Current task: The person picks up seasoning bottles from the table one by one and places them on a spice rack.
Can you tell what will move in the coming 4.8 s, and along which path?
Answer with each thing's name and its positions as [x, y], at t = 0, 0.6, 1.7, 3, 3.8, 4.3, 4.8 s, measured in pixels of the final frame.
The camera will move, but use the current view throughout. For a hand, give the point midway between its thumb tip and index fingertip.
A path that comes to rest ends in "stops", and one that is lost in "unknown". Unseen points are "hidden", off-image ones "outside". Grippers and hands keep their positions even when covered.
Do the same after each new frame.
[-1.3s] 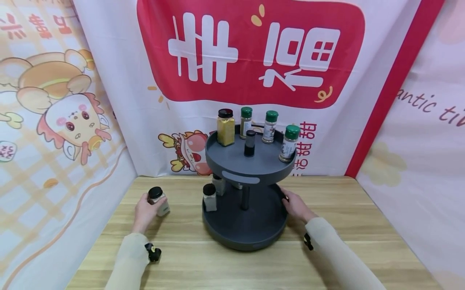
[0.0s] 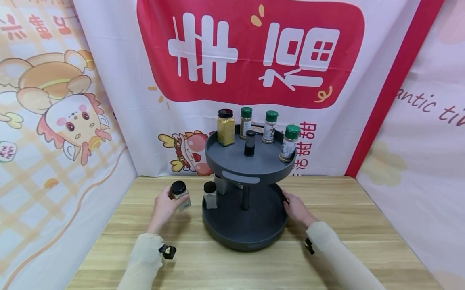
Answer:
black-capped pale seasoning bottle: [181, 196] [190, 196] [206, 198] [210, 204] stops
left hand: [182, 192] [191, 191] [207, 193] [211, 200] stops

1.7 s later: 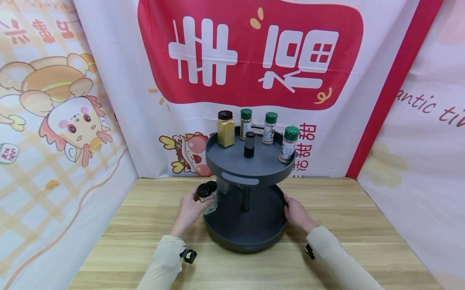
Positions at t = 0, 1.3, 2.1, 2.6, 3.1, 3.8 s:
black-capped pale seasoning bottle: [206, 199] [210, 206] stops
left hand: [207, 194] [211, 201] [212, 204] [213, 204] [212, 204] [211, 200]

